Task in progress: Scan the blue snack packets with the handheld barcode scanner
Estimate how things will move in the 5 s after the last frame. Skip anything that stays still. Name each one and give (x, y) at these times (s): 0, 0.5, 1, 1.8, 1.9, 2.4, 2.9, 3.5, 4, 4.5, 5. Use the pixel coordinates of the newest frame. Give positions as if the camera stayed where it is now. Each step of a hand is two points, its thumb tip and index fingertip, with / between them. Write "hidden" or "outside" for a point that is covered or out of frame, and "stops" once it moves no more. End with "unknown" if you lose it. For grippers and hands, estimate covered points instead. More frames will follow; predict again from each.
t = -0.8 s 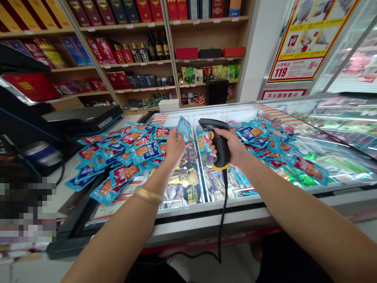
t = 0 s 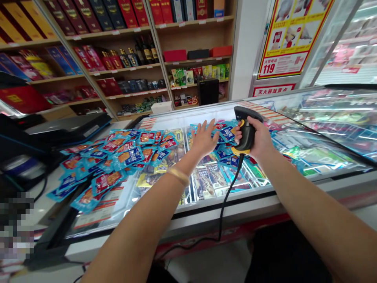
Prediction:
black and yellow barcode scanner: (247, 129) (199, 130) (193, 151) (189, 157) (190, 157) (200, 144) (255, 134) (191, 153) (189, 158) (188, 158) (188, 155)
blue snack packet: (130, 156) (133, 155) (136, 154) (146, 139) (147, 139) (161, 138) (217, 129) hidden hidden hidden hidden
blue snack packet: (147, 155) (147, 155) (147, 155) (147, 155) (147, 155) (147, 155) (147, 155) (147, 155) (147, 155) (144, 147) (157, 147)
left hand: (217, 133)/(213, 121) (158, 151)/(154, 134) (140, 165)/(141, 148) (143, 129)/(158, 134) (143, 129)/(159, 134) (165, 129)/(171, 130) (231, 134)/(225, 126) (156, 146)/(152, 138) (158, 161)/(154, 150) (141, 142)/(143, 154) (148, 139)/(152, 148)
right hand: (245, 116)/(241, 123) (195, 118)/(193, 125) (186, 140)/(184, 145) (178, 146)/(177, 152) (178, 146)/(178, 153) (192, 132)/(190, 139) (252, 120)/(247, 127) (183, 140)/(181, 146) (181, 147)/(178, 153) (181, 147)/(178, 153) (181, 143)/(178, 149)

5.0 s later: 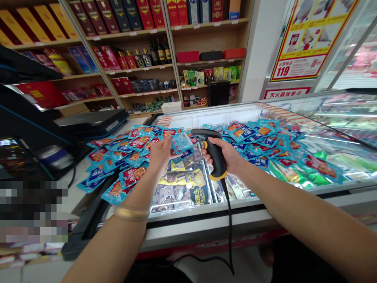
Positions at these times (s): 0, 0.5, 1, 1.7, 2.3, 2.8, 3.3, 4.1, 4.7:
black and yellow barcode scanner: (214, 152) (215, 151) (253, 131) (270, 123) (225, 144) (224, 146) (220, 154) (222, 150) (277, 125)
blue snack packet: (181, 142) (182, 141) (217, 120) hidden hidden hidden hidden hidden hidden
blue snack packet: (184, 152) (184, 152) (184, 152) (184, 152) (185, 151) (189, 146) (182, 139) (184, 134) (246, 122)
left hand: (174, 134)/(176, 143) (176, 134)/(178, 143) (213, 118)/(217, 120) (222, 135)/(219, 121) (185, 159)/(183, 147) (184, 148)/(185, 154) (177, 135)/(182, 138) (184, 136)/(186, 136) (248, 130)/(247, 123)
right hand: (206, 140)/(204, 146) (207, 139)/(206, 145) (249, 118)/(246, 123) (268, 109)/(264, 116) (218, 133)/(215, 138) (217, 136)/(215, 141) (210, 141)/(209, 147) (213, 136)/(213, 142) (277, 111)/(272, 118)

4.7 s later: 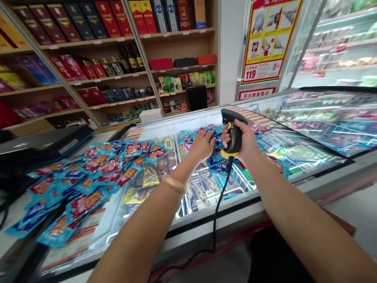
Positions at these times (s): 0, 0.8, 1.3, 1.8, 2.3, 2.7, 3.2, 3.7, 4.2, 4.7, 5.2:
black and yellow barcode scanner: (234, 131) (188, 148) (186, 160) (184, 164) (184, 167) (184, 163) (238, 133) (225, 136) (176, 157) (179, 162) (180, 162)
blue snack packet: (157, 153) (160, 154) (150, 159) (147, 149) (147, 149) (147, 147) (207, 129) hidden hidden hidden hidden
blue snack packet: (134, 149) (134, 149) (134, 149) (134, 149) (134, 149) (134, 149) (134, 149) (134, 149) (134, 149) (143, 150) (146, 151)
left hand: (214, 137)/(213, 130) (161, 160)/(159, 155) (153, 157)/(155, 161) (144, 151)/(151, 155) (145, 149)/(149, 156) (146, 148)/(151, 156) (206, 132)/(208, 131) (185, 140)/(188, 134) (148, 157)/(143, 149) (154, 159)/(147, 149) (154, 156)/(148, 144)
right hand: (232, 118)/(229, 126) (182, 137)/(180, 143) (180, 149)/(177, 155) (176, 153)/(174, 160) (174, 156)/(172, 163) (176, 152)/(174, 157) (234, 122)/(231, 126) (220, 125)/(217, 130) (169, 145)/(167, 151) (172, 152)/(170, 158) (172, 152)/(170, 158)

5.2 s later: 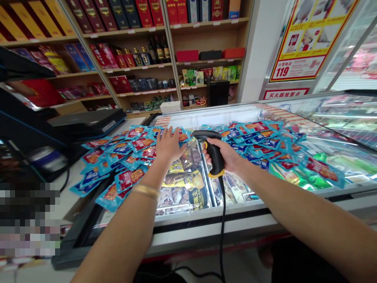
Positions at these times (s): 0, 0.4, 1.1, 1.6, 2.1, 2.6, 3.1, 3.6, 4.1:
black and yellow barcode scanner: (214, 152) (215, 152) (215, 152) (228, 139) (282, 131) (266, 128) (210, 150) (216, 151) (215, 154)
blue snack packet: (181, 136) (177, 133) (186, 139) (195, 130) (250, 128) hidden hidden hidden hidden
blue snack packet: hidden (151, 151) (151, 151) (151, 151) (151, 151) (151, 151) (158, 141) (166, 130) (183, 139)
left hand: (184, 144)/(178, 131) (182, 147)/(181, 147) (184, 140)/(185, 146) (191, 133)/(192, 130) (251, 136)/(248, 126) (215, 132)/(211, 119) (172, 152)/(170, 147) (172, 133)/(175, 131) (183, 148)/(183, 149)
right hand: (206, 141)/(205, 146) (207, 140)/(205, 146) (207, 139)/(206, 145) (222, 126)/(221, 132) (279, 117)/(276, 122) (262, 115)/(260, 120) (203, 139)/(202, 145) (209, 139)/(206, 145) (206, 141)/(204, 147)

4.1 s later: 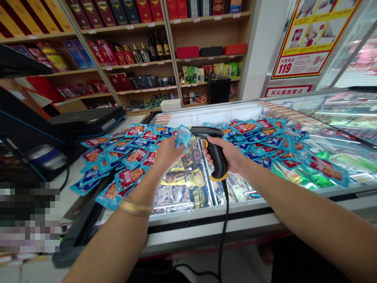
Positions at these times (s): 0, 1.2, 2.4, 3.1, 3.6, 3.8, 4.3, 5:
black and yellow barcode scanner: (216, 153) (277, 123) (217, 143) (219, 144) (218, 146) (218, 147) (217, 149) (283, 121)
blue snack packet: (183, 138) (241, 121) hidden hidden hidden hidden hidden hidden
blue snack packet: hidden hidden hidden (189, 144) (174, 134) (180, 135) (183, 135) (245, 125)
left hand: (183, 146)/(183, 147) (238, 124)/(235, 115) (196, 136)/(191, 131) (187, 150)/(190, 136) (171, 131)/(175, 127) (182, 133)/(180, 133) (186, 134)/(184, 133) (247, 123)/(247, 113)
right hand: (206, 139)/(205, 145) (273, 109)/(270, 115) (211, 131)/(210, 135) (212, 132)/(211, 137) (210, 133)/(209, 140) (209, 134)/(208, 140) (208, 136)/(207, 141) (281, 106)/(276, 114)

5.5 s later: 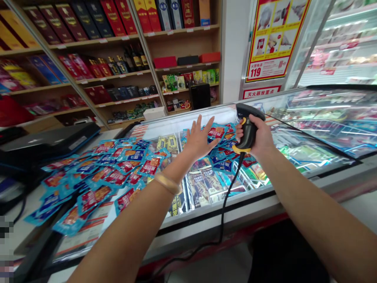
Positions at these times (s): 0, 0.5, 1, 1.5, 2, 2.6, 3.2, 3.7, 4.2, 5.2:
black and yellow barcode scanner: (248, 127) (189, 148) (183, 158) (184, 158) (185, 159) (183, 161) (202, 140) (232, 132) (233, 132) (190, 156)
blue snack packet: (128, 199) (128, 199) (131, 206) (129, 159) (143, 157) (148, 156) (177, 146) (204, 137) hidden hidden
blue snack packet: (150, 166) (150, 166) (150, 166) (150, 166) (150, 166) (150, 166) (150, 166) (150, 166) (150, 166) (148, 151)
left hand: (218, 140)/(212, 119) (158, 193)/(154, 168) (145, 213)/(154, 189) (147, 147)/(149, 150) (159, 159)/(160, 154) (159, 159)/(160, 151) (177, 149)/(180, 138) (221, 148)/(214, 134) (200, 147)/(194, 132) (145, 147)/(156, 146)
right hand: (247, 114)/(243, 120) (183, 136)/(180, 142) (175, 147)/(174, 153) (177, 148)/(175, 154) (178, 148)/(176, 154) (176, 151)/(174, 156) (197, 128)/(194, 134) (229, 121)/(227, 127) (230, 121)/(228, 127) (182, 145)/(181, 151)

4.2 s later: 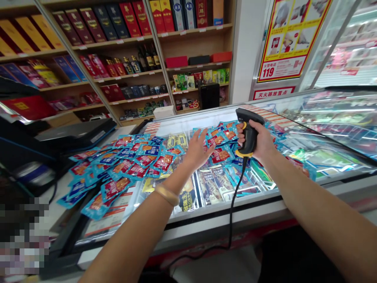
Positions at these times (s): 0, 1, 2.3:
black and yellow barcode scanner: (249, 131) (205, 153) (245, 129)
blue snack packet: (164, 162) (164, 146) (221, 132)
left hand: (213, 145)/(207, 130) (161, 142)/(171, 142) (223, 140)/(219, 130)
right hand: (247, 120)/(244, 126) (197, 142)/(197, 147) (241, 118)/(238, 123)

